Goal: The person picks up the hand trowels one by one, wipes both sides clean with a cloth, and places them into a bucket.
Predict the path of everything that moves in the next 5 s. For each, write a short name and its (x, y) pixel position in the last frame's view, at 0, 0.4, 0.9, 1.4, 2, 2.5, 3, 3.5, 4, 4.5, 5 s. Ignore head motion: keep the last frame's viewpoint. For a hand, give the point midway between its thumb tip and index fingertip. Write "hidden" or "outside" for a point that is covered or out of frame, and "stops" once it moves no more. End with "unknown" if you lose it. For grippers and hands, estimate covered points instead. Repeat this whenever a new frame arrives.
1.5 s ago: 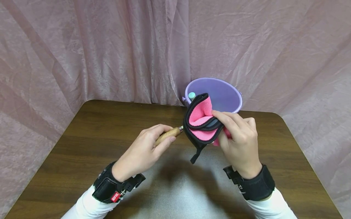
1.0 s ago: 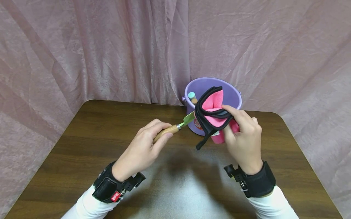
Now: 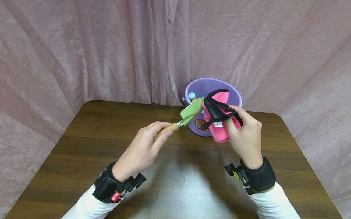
green hand trowel with wooden handle: (180, 123) (181, 125) (181, 125) (174, 128) (179, 125) (180, 124) (180, 123) (179, 122) (180, 123) (180, 123) (176, 124)
pink cloth with black trim: (220, 114) (216, 115) (205, 120) (194, 129) (201, 123) (213, 116) (220, 114) (219, 113) (213, 115) (202, 122) (194, 129)
right hand: (224, 110) (222, 111) (215, 117) (208, 123) (215, 119) (222, 113) (226, 111) (227, 111) (223, 113) (215, 119) (210, 123)

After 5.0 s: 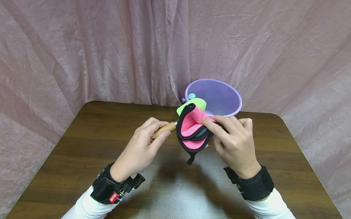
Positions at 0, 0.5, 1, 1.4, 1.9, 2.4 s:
pink cloth with black trim: (194, 130) (202, 123) (213, 114) (219, 112) (220, 111) (213, 115)
right hand: (210, 123) (215, 118) (225, 113) (228, 111) (229, 111) (224, 112)

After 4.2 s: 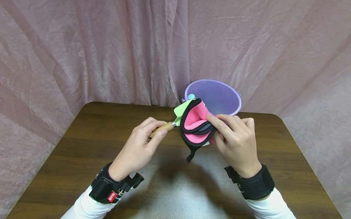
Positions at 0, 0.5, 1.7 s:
pink cloth with black trim: (198, 125) (210, 116) (213, 115)
right hand: (213, 121) (221, 115) (224, 113)

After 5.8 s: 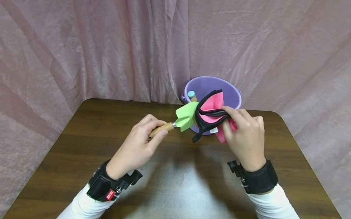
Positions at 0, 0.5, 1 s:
pink cloth with black trim: (213, 114) (200, 123) (191, 131)
right hand: (223, 112) (211, 118) (203, 124)

